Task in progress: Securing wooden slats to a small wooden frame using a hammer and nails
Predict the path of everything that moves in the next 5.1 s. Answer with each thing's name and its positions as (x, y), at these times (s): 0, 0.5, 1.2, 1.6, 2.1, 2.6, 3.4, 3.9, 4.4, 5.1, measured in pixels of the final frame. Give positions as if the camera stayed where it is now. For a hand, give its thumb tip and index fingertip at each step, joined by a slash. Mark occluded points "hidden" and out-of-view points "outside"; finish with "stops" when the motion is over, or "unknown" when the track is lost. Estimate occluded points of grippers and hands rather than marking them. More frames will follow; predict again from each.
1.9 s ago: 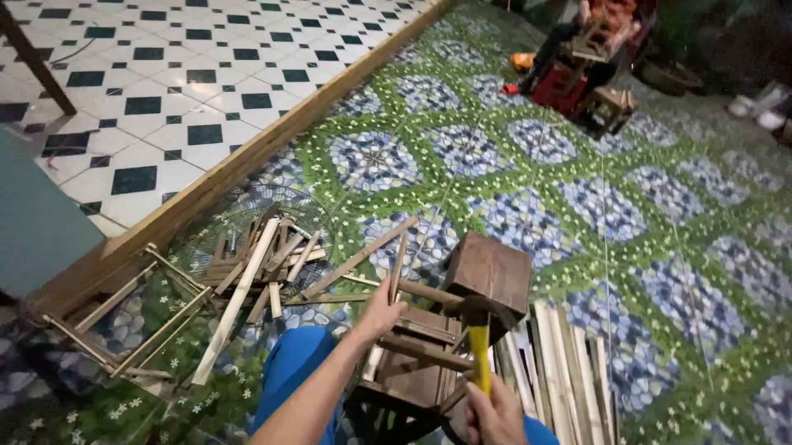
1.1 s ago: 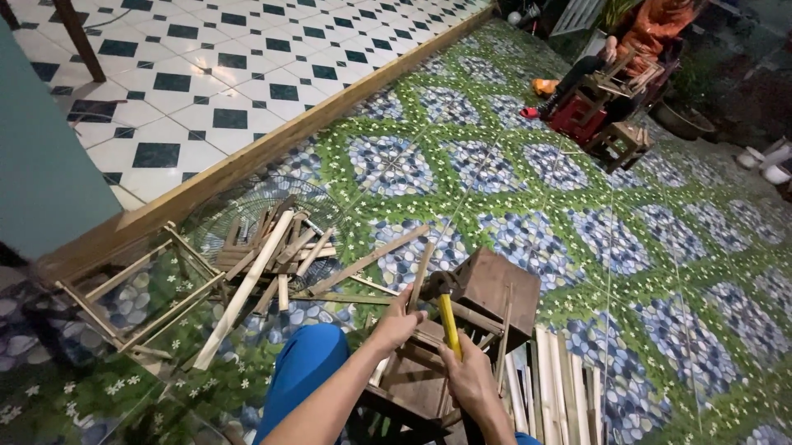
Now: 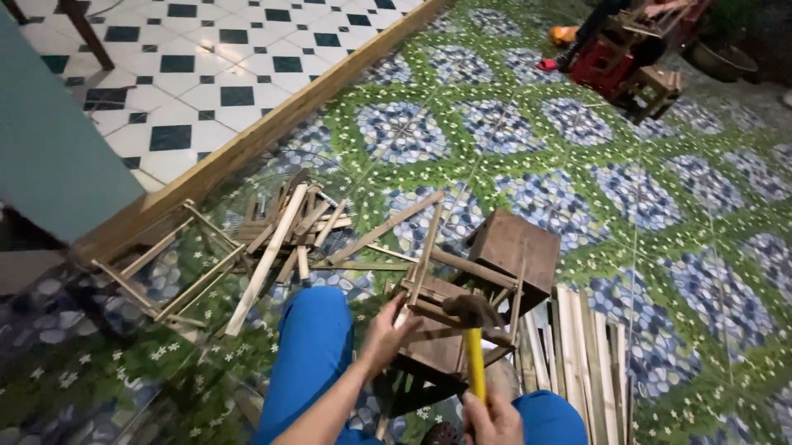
claw hammer with yellow and black handle: (474, 354) (392, 342) (513, 371) (561, 398) (554, 392) (552, 392) (564, 344) (554, 331) (552, 332) (556, 355)
left hand: (422, 317)/(404, 294) (391, 313)/(403, 307) (416, 308)/(407, 283) (426, 306)/(419, 285) (427, 303)/(415, 281) (426, 304)/(415, 280) (440, 268)/(425, 235) (432, 265)/(428, 238) (431, 266)/(425, 238) (440, 259)/(426, 225)
right hand: (472, 400)/(473, 382) (394, 386)/(409, 357) (506, 419)/(497, 397) (546, 421)/(538, 427) (544, 415)/(531, 417) (546, 413)/(529, 416) (557, 357)/(546, 363) (546, 344)/(537, 350) (544, 345)/(533, 350) (550, 370)/(536, 373)

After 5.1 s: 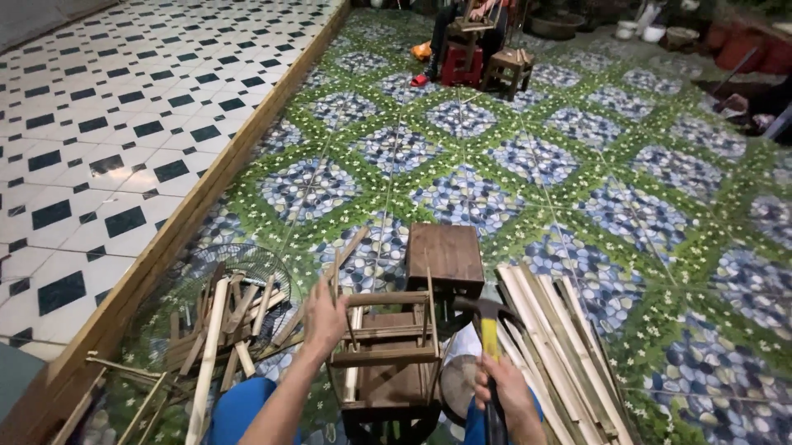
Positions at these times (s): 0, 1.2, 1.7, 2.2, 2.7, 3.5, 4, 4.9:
claw hammer with yellow and black handle: (489, 337) (512, 362) (490, 366) (517, 369) (518, 372) (494, 380) (497, 377) (499, 385)
left hand: (345, 299)/(321, 272) (544, 377)/(550, 353) outside/(489, 417) unknown
right hand: (487, 355)/(479, 363) (505, 385)/(498, 391) (486, 391)/(480, 397) (514, 392)/(504, 393) (514, 395)/(507, 399) (494, 403)/(484, 411) (500, 402)/(487, 408) (500, 411)/(489, 418)

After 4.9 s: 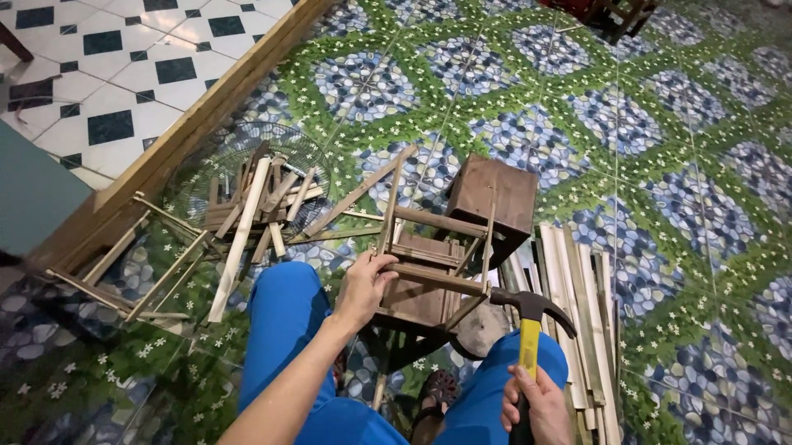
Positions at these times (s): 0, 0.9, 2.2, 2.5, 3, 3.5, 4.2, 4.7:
claw hammer with yellow and black handle: (528, 344) (538, 345) (537, 280) (523, 270) (526, 275) (523, 280) (493, 387) (498, 356)
left hand: (390, 275)/(395, 261) (392, 274)/(363, 237) (389, 223)/(378, 199) (391, 220)/(388, 198) (391, 219)/(386, 198) (393, 221)/(390, 199) (373, 303)/(368, 291) (367, 297)/(368, 296)
right hand: (523, 367)/(508, 369) (532, 367)/(517, 369) (528, 300)/(518, 303) (518, 285)/(509, 292) (522, 288)/(510, 292) (521, 297)/(509, 301) (491, 420)/(482, 414) (486, 366)/(485, 372)

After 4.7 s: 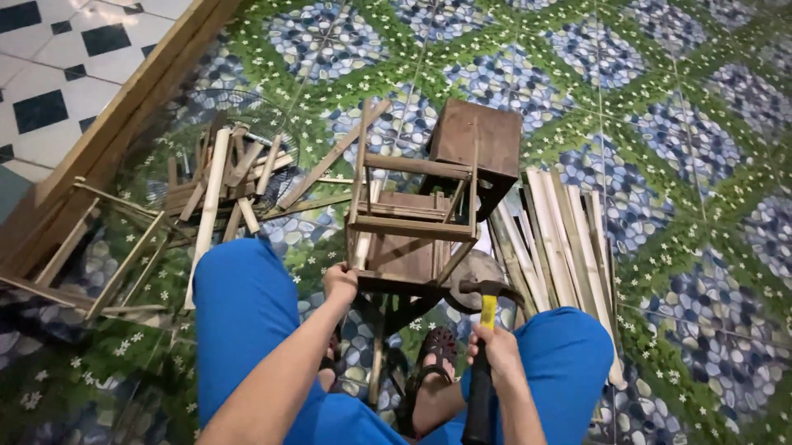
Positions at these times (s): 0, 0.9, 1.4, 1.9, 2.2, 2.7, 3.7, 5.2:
claw hammer with yellow and black handle: (488, 314) (478, 306) (480, 307) (481, 306) (483, 307) (479, 306) (536, 290) (468, 338)
left hand: (351, 270)/(352, 269) (351, 272)/(350, 267) (352, 269)/(351, 267) (350, 271)/(352, 268) (353, 269)/(353, 267) (352, 269)/(351, 267) (359, 256)/(351, 238) (338, 251)/(323, 225)
right hand: (477, 326)/(476, 331) (471, 319)/(469, 324) (472, 319)/(469, 326) (472, 321)/(470, 326) (473, 321)/(471, 326) (469, 321)/(467, 326) (512, 322)/(517, 311) (464, 375)/(469, 360)

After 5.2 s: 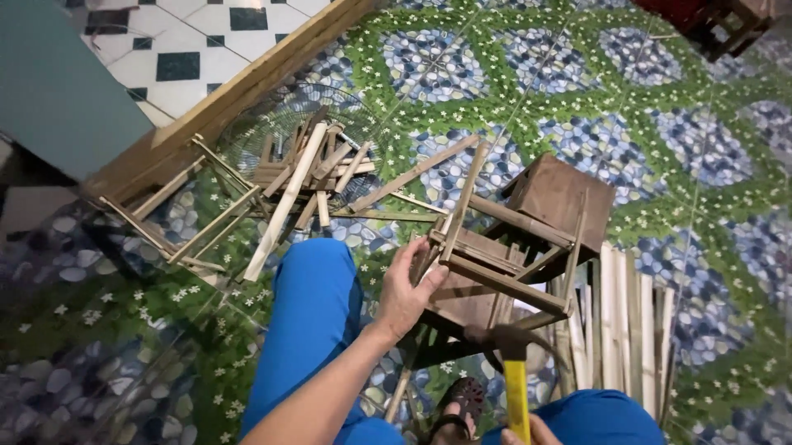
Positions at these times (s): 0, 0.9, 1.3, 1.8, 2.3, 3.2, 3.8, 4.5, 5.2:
claw hammer with yellow and black handle: (516, 393) (476, 336) (478, 335) (478, 336) (480, 337) (469, 323) (465, 321) (492, 351) (542, 367)
left hand: (443, 271)/(427, 241) (442, 294)/(447, 288) (450, 299)/(450, 290) (447, 297)/(449, 285) (449, 298)/(450, 286) (398, 282)/(412, 272) (413, 297)/(408, 291) (422, 292)/(421, 284) (409, 288)/(408, 286)
right hand: (505, 431)/(511, 416) (468, 361)/(466, 362) (469, 359)/(468, 358) (469, 360)/(467, 361) (469, 359)/(469, 357) (460, 348)/(458, 348) (458, 348)/(456, 350) (487, 382)/(485, 387) (532, 378)/(527, 382)

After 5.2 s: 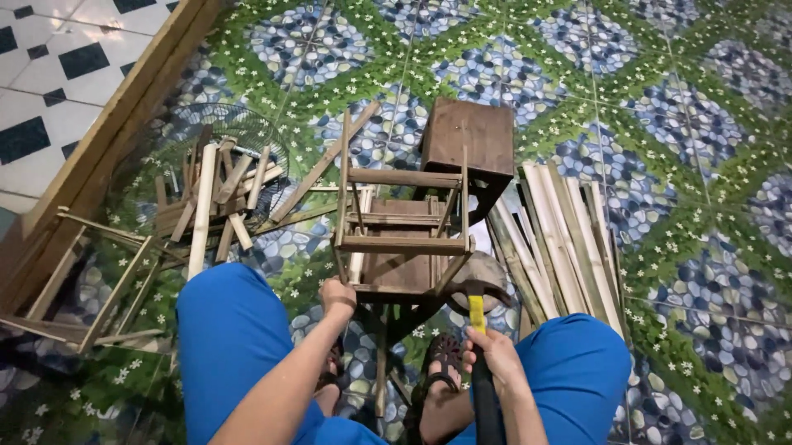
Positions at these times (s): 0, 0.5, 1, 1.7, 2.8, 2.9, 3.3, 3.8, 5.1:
claw hammer with yellow and black handle: (476, 315) (481, 314) (480, 320) (479, 319) (512, 305) (526, 296) stops
left hand: (345, 284)/(346, 283) (347, 286)/(349, 285) (355, 277)/(349, 284) (355, 279)/(353, 283) (347, 275)/(321, 230) (357, 272)/(327, 223) (344, 262)/(335, 226) (352, 255)/(342, 225) outside
right hand: (470, 329)/(467, 335) (473, 331)/(472, 337) (473, 335)/(470, 343) (471, 337)/(470, 347) (498, 330)/(496, 327) (513, 323)/(505, 320) stops

